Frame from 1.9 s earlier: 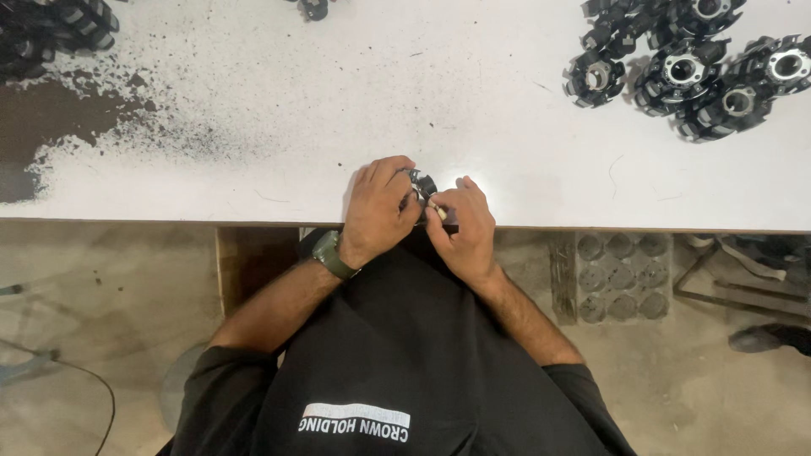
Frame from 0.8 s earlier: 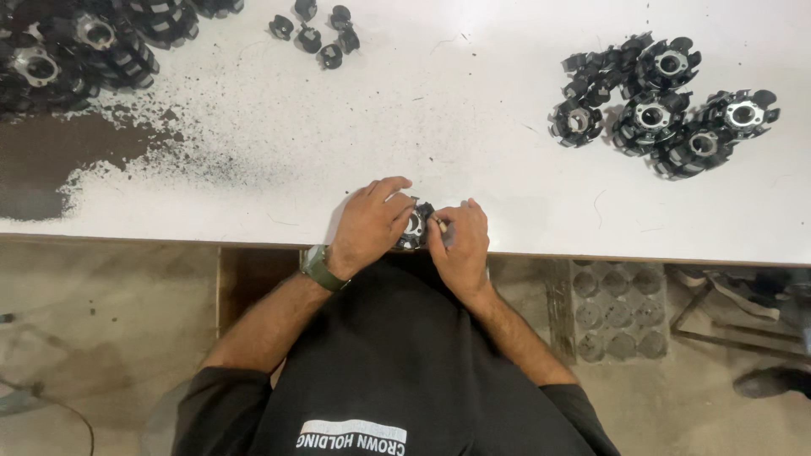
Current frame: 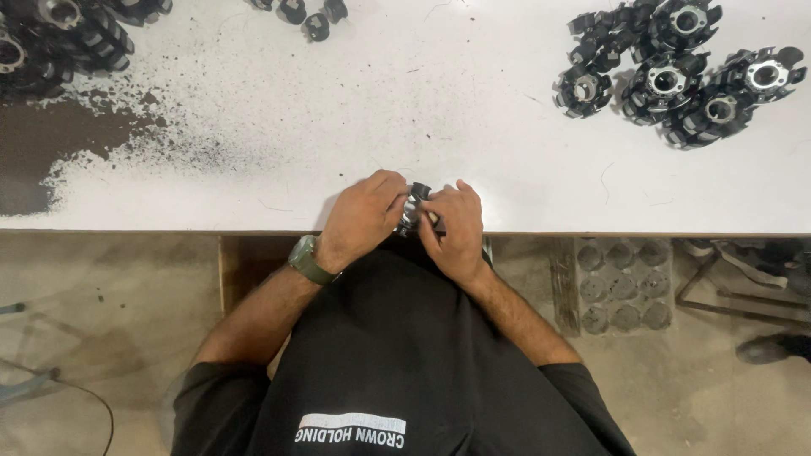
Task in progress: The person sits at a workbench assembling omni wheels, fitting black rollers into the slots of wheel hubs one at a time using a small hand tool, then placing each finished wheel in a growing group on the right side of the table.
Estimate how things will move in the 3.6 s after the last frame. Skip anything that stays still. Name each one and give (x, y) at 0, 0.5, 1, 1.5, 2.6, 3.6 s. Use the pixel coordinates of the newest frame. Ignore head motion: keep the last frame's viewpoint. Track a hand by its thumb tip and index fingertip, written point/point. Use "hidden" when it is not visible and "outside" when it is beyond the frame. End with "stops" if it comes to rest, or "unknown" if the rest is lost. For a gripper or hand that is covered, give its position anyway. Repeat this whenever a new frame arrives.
small blade tool with taped handle: (432, 218) (413, 210) (423, 217) (428, 214) (578, 158) (457, 175)
black wheel with metal hub: (412, 210) (398, 206) (409, 209) (413, 211) (597, 146) (600, 144)
left hand: (404, 199)/(405, 188) (381, 198)/(379, 190) (399, 206)/(399, 199) (400, 206)/(399, 198) outside outside
right hand: (423, 215)/(425, 205) (405, 210)/(408, 200) (417, 216)/(423, 206) (420, 212)/(428, 207) (558, 145)/(569, 137) (451, 174)/(459, 164)

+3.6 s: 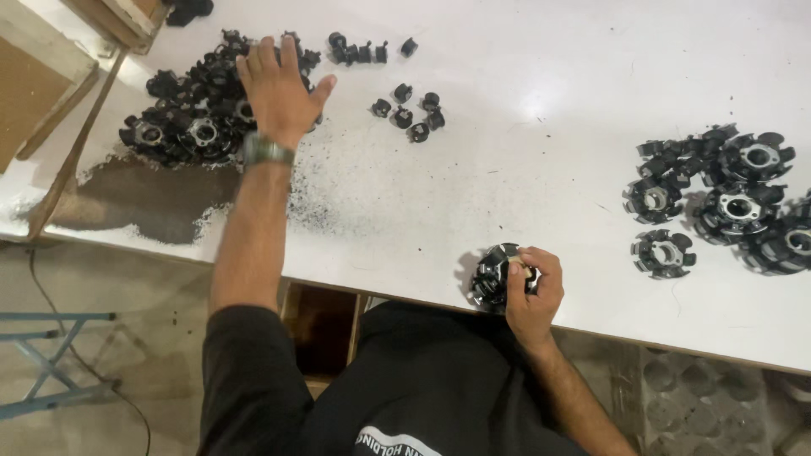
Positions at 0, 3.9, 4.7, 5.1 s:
small blade tool with taped handle: (521, 266) (519, 263) (472, 223) (478, 239)
black wheel with metal hub: (501, 272) (497, 259) (444, 238) (405, 247)
black wheel with metal hub: hidden (424, 264) (390, 232) (362, 215)
right hand: (515, 264)/(523, 256) (506, 255)/(515, 247) (475, 221)/(480, 211) (480, 240)/(486, 229)

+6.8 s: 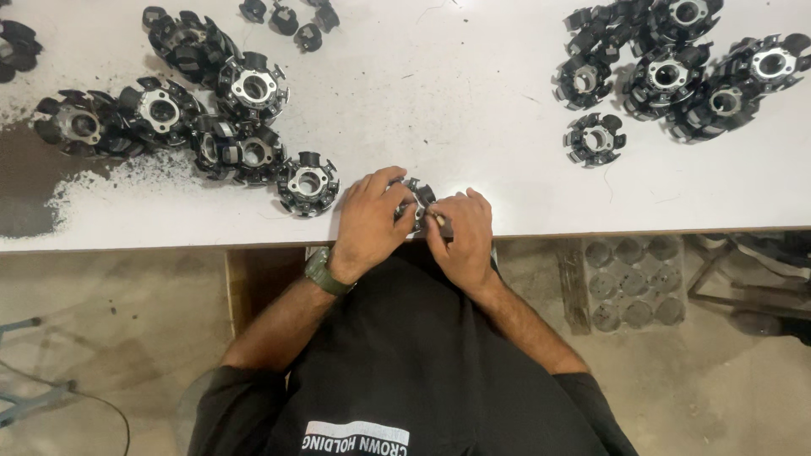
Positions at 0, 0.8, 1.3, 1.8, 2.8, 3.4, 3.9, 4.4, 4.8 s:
left hand: (412, 208)/(407, 198) (414, 206)/(408, 203) (412, 208)/(407, 204) (414, 208)/(407, 203) (406, 202)/(399, 189) (400, 209)/(403, 199) (403, 208)/(402, 197) (397, 217)/(397, 210) (392, 219)/(388, 209)

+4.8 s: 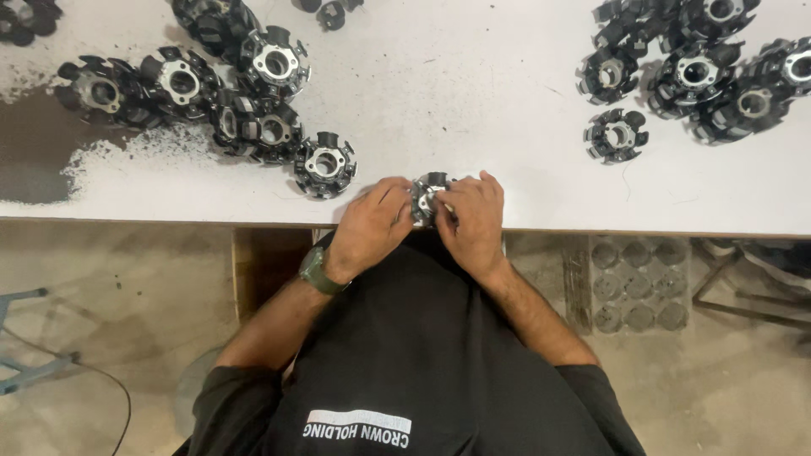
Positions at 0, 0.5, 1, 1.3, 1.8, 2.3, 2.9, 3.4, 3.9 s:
small blade tool with taped handle: (446, 209) (513, 174) (472, 198) (453, 199) (454, 204) (450, 207) (447, 208) (446, 211) (459, 207)
black wheel with metal hub: (432, 200) (535, 125) stops
black wheel with metal hub: (324, 165) (326, 161) (421, 193) stops
left hand: (405, 207)/(402, 196) (359, 174)/(314, 121) (428, 226)/(433, 156) (424, 193)/(413, 184) (423, 205)/(430, 184) (423, 196)/(423, 185) (427, 196)/(426, 189) (423, 197)/(419, 194) (421, 192)/(418, 170)
right hand: (444, 204)/(444, 195) (503, 170)/(515, 161) (469, 200)/(479, 191) (446, 196)/(453, 188) (446, 200)/(452, 192) (443, 206)/(449, 195) (441, 205)/(445, 195) (439, 208)/(442, 200) (450, 202)/(456, 194)

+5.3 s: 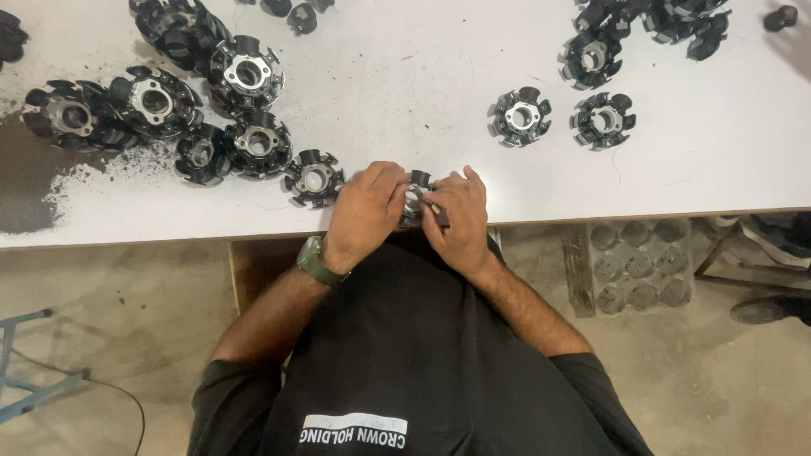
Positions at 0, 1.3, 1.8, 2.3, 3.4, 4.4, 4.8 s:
small blade tool with taped handle: (433, 208) (434, 209) (430, 212) (500, 175) (432, 189) (425, 195) (428, 196)
black wheel with metal hub: (412, 199) (415, 200) (416, 202) (485, 169) (501, 154) stops
black wheel with metal hub: (313, 177) (313, 177) (313, 177) (312, 175) (396, 188) stops
left hand: (404, 187)/(404, 177) (402, 191)/(401, 181) (401, 198)/(400, 181) (349, 191)/(299, 185) (370, 211)/(361, 203) (406, 192)/(403, 184) (401, 188)/(395, 184)
right hand: (424, 205)/(428, 195) (424, 204)/(428, 195) (421, 206)/(424, 198) (486, 170)/(494, 162) (424, 188)/(428, 181) (419, 193)/(422, 183) (421, 195)/(424, 185)

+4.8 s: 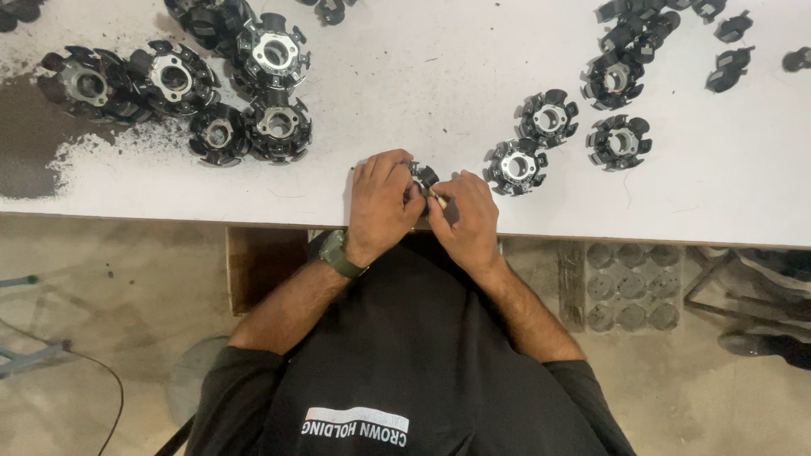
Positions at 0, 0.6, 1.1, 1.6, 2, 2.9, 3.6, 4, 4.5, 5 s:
small blade tool with taped handle: (440, 200) (445, 198) (443, 191) (440, 191) (439, 200) (433, 210) (481, 192) (575, 147) (462, 206) (446, 209)
black wheel with metal hub: (618, 142) (618, 142) (618, 142) (618, 142) (618, 142) (618, 142) (618, 142) (670, 126) (688, 124) (688, 124)
black wheel with metal hub: (546, 118) (546, 118) (546, 118) (546, 118) (546, 118) (546, 118) (546, 118) (566, 93) stops
black wheel with metal hub: (516, 166) (516, 166) (516, 166) (516, 166) (516, 166) (516, 166) (519, 161) (615, 150) (631, 150) (631, 150)
black wheel with metal hub: (413, 189) (413, 188) (410, 189) (411, 191) (415, 198) (415, 200) (461, 185) (552, 147) stops
black wheel with metal hub: (279, 124) (279, 124) (279, 124) (279, 124) (279, 124) (279, 124) (279, 124) (284, 121) (426, 199) (420, 195)
left hand: (413, 189)/(407, 185) (413, 184)/(408, 167) (407, 180)/(407, 166) (407, 193)/(411, 180) (403, 195)/(405, 184) (399, 196)/(401, 186) (380, 171)/(352, 147) (325, 143)/(273, 77) (426, 217)/(427, 166) (418, 194)/(418, 185)
right hand: (432, 198)/(436, 189) (437, 194)/(442, 184) (436, 188)/(442, 181) (433, 188)/(437, 179) (431, 194)/(438, 183) (426, 208)/(429, 198) (468, 187)/(472, 179) (564, 143)/(576, 137) (456, 204)/(464, 196) (438, 205)/(442, 197)

